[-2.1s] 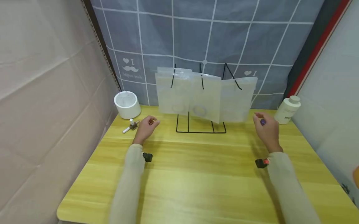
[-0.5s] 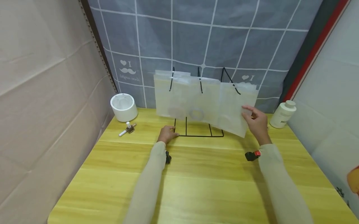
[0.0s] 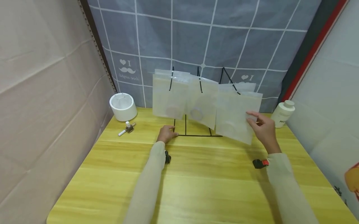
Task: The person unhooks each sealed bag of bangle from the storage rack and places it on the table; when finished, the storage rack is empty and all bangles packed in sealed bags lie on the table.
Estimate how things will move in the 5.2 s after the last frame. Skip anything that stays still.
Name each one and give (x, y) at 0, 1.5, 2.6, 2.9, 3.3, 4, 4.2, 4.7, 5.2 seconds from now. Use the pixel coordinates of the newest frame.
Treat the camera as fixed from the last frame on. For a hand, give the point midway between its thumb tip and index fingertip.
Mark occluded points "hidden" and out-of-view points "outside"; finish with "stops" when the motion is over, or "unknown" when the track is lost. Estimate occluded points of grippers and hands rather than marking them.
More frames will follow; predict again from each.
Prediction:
sealed bag with pale pink bangle: (237, 116) (295, 169) (296, 169) (306, 175) stops
sealed bag with pink bangle: (242, 88) (242, 88) (242, 88) (242, 88) (242, 88) (233, 106) (233, 106) (235, 111) (239, 119)
right hand: (249, 116) (305, 164) (306, 161) (286, 138) (250, 110) (240, 106) (241, 106) (244, 111) (252, 118)

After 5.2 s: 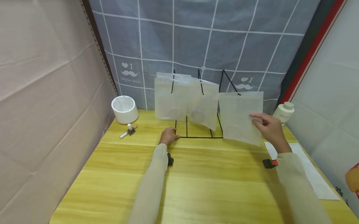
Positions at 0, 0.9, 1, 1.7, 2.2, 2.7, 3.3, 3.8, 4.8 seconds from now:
sealed bag with pink bangle: (241, 118) (260, 164) (261, 165) (263, 165) (263, 166) (255, 165) stops
sealed bag with blue-gray bangle: (204, 104) (204, 104) (204, 104) (204, 104) (204, 104) (204, 104) (204, 104) (203, 105) (208, 116)
right hand: (253, 118) (270, 160) (271, 162) (271, 165) (272, 164) (241, 130) (212, 108) (209, 107) (217, 114)

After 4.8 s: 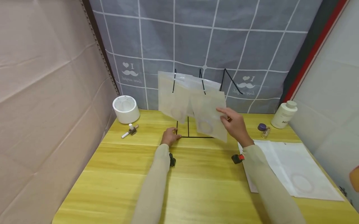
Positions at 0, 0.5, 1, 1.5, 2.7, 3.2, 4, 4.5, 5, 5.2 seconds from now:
sealed bag with blue-gray bangle: (210, 115) (221, 124) (231, 165) stops
sealed bag with dark brown bangle: (209, 86) (209, 86) (209, 86) (209, 86) (209, 86) (198, 100) (198, 102) (201, 109) (203, 113) (203, 115)
right hand: (219, 112) (235, 124) (239, 157) (239, 160) (223, 123) (207, 103) (206, 103) (211, 108) (213, 113) (214, 115)

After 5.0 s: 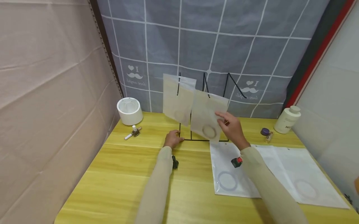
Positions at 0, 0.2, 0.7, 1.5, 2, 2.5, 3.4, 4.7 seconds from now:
sealed bag with dark brown bangle: (208, 116) (208, 118) (212, 130) (197, 165) stops
left hand: (182, 135) (182, 135) (182, 136) (182, 135) (183, 135) (182, 135) (182, 136) (171, 100)
right hand: (217, 117) (218, 119) (224, 132) (207, 161) (205, 159) (235, 138) (228, 139) (228, 139)

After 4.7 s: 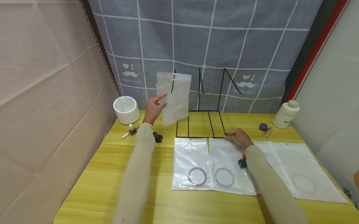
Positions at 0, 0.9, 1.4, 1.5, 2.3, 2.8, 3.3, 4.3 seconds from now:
sealed bag with light mauve bangle: (174, 103) (172, 112) (169, 120) (168, 123) (156, 164) (158, 165) (159, 166) (161, 171)
sealed bag with lavender bangle: (171, 77) (171, 77) (171, 77) (171, 77) (171, 77) (171, 77) (171, 77) (179, 97)
left hand: (166, 97) (163, 107) (160, 114) (159, 116) (150, 152) (152, 154) (151, 157) (163, 92)

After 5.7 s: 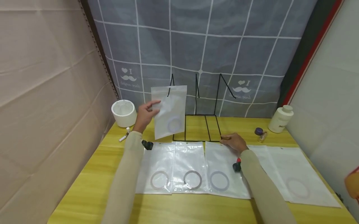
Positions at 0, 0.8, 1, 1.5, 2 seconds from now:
sealed bag with lavender bangle: (169, 111) (164, 122) (154, 132) (126, 167) (124, 170)
left hand: (159, 105) (151, 117) (140, 126) (114, 157) (115, 161)

